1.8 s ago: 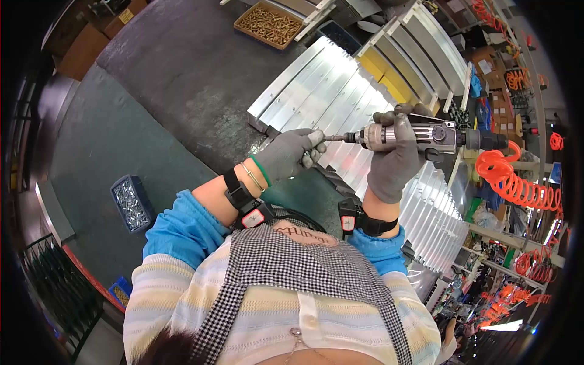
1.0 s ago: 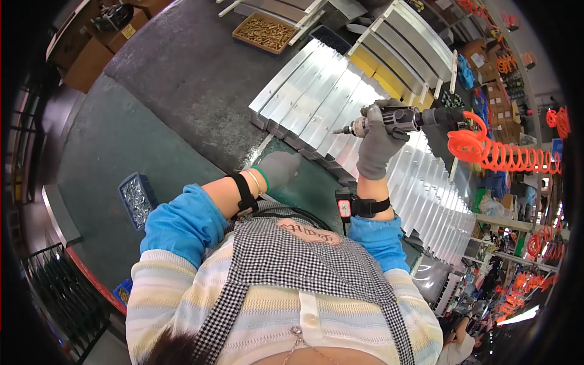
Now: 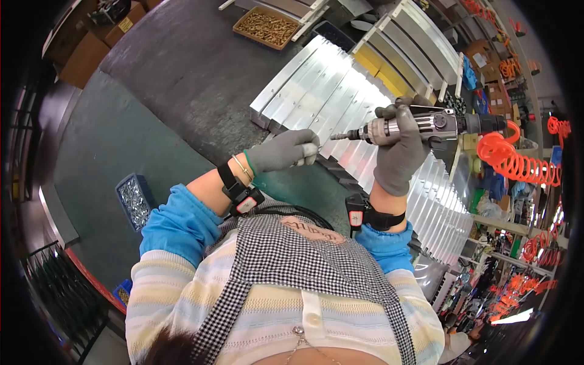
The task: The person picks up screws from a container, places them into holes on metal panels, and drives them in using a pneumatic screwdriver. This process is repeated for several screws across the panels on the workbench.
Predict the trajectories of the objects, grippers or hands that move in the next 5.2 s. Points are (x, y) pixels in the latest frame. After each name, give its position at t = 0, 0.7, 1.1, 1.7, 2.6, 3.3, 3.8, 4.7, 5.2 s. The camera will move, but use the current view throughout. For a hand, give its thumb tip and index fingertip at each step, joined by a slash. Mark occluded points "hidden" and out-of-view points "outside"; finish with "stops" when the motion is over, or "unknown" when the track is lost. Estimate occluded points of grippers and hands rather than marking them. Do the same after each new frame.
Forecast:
pneumatic screwdriver: (418, 128) (436, 155) (433, 145) (419, 136) (412, 129) (432, 135) (433, 146) (417, 140) (409, 136)
left hand: (316, 148)/(316, 152) (345, 155)/(345, 157) (350, 147)/(350, 150) (339, 130)/(342, 137) (336, 127)/(341, 128) (344, 128)/(348, 134) (349, 132)/(351, 141) (339, 139)/(344, 142) (338, 133)/(343, 134)
right hand: (405, 111)/(418, 96) (432, 139)/(441, 130) (433, 131)/(439, 125) (395, 122)/(409, 116) (385, 116)/(400, 110) (421, 117)/(432, 108) (430, 130)/(439, 123) (393, 127)/(407, 121) (385, 122)/(399, 117)

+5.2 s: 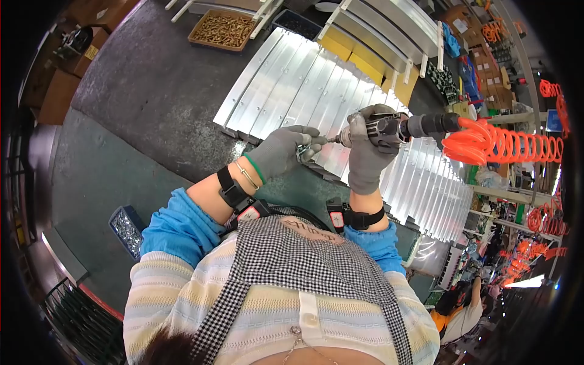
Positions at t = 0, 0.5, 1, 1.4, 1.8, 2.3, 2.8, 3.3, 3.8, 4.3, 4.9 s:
pneumatic screwdriver: (385, 130) (424, 144) (416, 140) (421, 150) (409, 148) (405, 147) (407, 149) (422, 150) (423, 154) (414, 154) (426, 163)
handful of small silver screws: (304, 150) (308, 148) (312, 149) (315, 150) (309, 152) (312, 150) (311, 149) (313, 148) (319, 156) hidden hidden
left hand: (308, 133)/(316, 133) (318, 129)/(328, 131) (320, 133)/(326, 146) (322, 135)/(329, 144) (316, 141)/(325, 141) (317, 134)/(326, 136) (321, 125)/(326, 136) (323, 127)/(328, 135) (330, 132)/(333, 150) (288, 181)/(285, 177) (282, 175)/(279, 166)
right hand: (354, 118)/(371, 110) (419, 125)/(431, 114) (413, 122)/(423, 113) (407, 134)/(421, 125) (385, 133)/(403, 124) (380, 131)/(395, 125) (381, 132)/(399, 125) (404, 134)/(419, 122) (417, 136)/(428, 127) (391, 139)/(407, 133) (409, 142)/(420, 137)

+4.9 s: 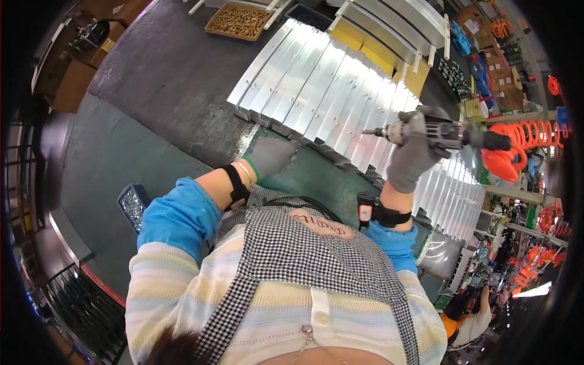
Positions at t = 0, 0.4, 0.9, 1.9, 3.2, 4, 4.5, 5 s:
pneumatic screwdriver: (433, 135) (462, 179) (468, 170) (440, 152) (452, 153) (434, 148) (461, 154) (458, 163)
handful of small silver screws: hidden hidden hidden (340, 151) hidden (348, 148) (350, 148) (359, 152)
left hand: (293, 158)/(290, 150) (292, 157)/(292, 152) (351, 151)/(356, 146) (345, 134)/(354, 144) (367, 131)/(370, 144) (354, 136)/(359, 137) (362, 134)/(366, 137) (370, 140)/(373, 149)
right hand: (416, 114)/(427, 110) (463, 163)/(470, 155) (483, 169)/(487, 149) (422, 137)/(436, 129) (448, 138)/(457, 128) (412, 134)/(425, 128) (446, 137)/(459, 129) (450, 148)/(460, 138)

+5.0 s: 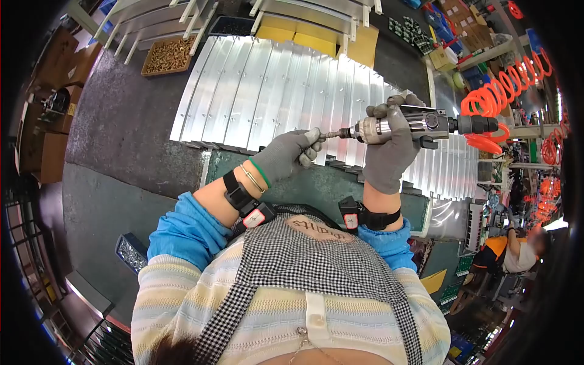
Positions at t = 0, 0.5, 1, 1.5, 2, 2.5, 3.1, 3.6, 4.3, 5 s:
pneumatic screwdriver: (412, 127) (416, 129) (397, 114) (419, 117) (429, 139) (431, 138) (400, 117) (432, 124) (429, 132) (423, 127)
handful of small silver screws: (307, 147) (318, 148) (312, 146) (311, 145) (321, 152) (329, 157) (323, 155) (327, 151) (334, 154) (335, 154)
left hand: (313, 131)/(319, 140) (323, 130)/(329, 138) (313, 133)/(322, 133) (316, 128)/(322, 126) (328, 134)/(335, 136) (335, 139)/(341, 149) (330, 139)/(337, 140) (338, 131)/(343, 135) (337, 138)/(346, 144) (344, 134)/(349, 140)
right hand: (395, 113)/(407, 96) (400, 112)/(416, 101) (369, 104)/(386, 93) (394, 104)/(413, 90) (415, 124)/(429, 109) (416, 124)/(430, 113) (371, 111)/(384, 101) (414, 111)/(424, 95) (407, 121)/(424, 110) (399, 118)/(414, 106)

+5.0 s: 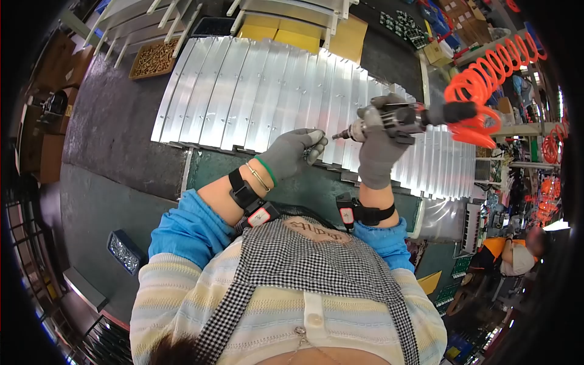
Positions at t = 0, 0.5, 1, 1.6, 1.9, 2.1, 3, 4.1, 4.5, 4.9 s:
pneumatic screwdriver: (398, 120) (418, 135) (402, 127) (392, 118) (421, 131) (424, 137) (408, 130) (430, 155) (420, 144) (412, 140)
handful of small silver screws: (308, 151) (316, 158) (314, 157) (313, 153) (315, 152) (320, 155) (320, 160) (328, 159) (323, 154) (323, 155)
left hand: (317, 131)/(324, 137) (326, 135)/(331, 149) (320, 142)/(326, 142) (325, 134)/(329, 137) (325, 132)/(330, 140) (329, 134)/(333, 145) (331, 143)/(336, 147) (339, 136)/(340, 151) (331, 140)/(337, 143) (333, 142)/(339, 143)
right hand: (369, 111)/(388, 97) (404, 120)/(418, 109) (375, 116)/(395, 105) (363, 112)/(377, 104) (398, 116)/(416, 103) (406, 121)/(421, 108) (381, 121)/(397, 112) (415, 137)/(432, 129) (399, 131)/(417, 124) (390, 127)/(408, 120)

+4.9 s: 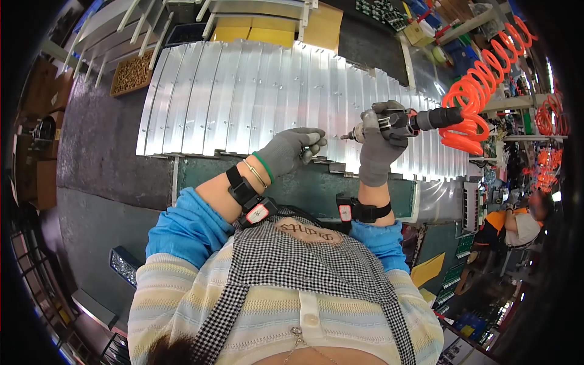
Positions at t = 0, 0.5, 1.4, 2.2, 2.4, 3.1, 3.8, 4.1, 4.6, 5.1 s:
pneumatic screwdriver: (394, 124) (418, 128) (419, 142) (435, 146) (441, 158) (426, 145) (428, 146) (449, 158) (434, 151) (427, 145)
handful of small silver screws: (306, 149) (310, 152) (319, 157) (319, 157) (334, 162) (334, 158) (335, 156) (338, 158) stops
left hand: (314, 135)/(321, 135) (317, 129)/(322, 136) (322, 147)/(329, 146) (327, 140)/(333, 145) (345, 142)/(349, 151) (345, 139)/(347, 148) (345, 136)/(349, 143) (361, 139)/(360, 152) (348, 150)/(354, 153) (348, 144)/(354, 146)
right hand: (369, 113)/(388, 103) (397, 114)/(413, 98) (397, 129)/(414, 121) (416, 129)/(435, 119) (433, 143)/(446, 130) (407, 133)/(425, 125) (404, 133)/(418, 122) (439, 143)/(450, 130) (415, 139)/(431, 132) (406, 135)/(421, 127)

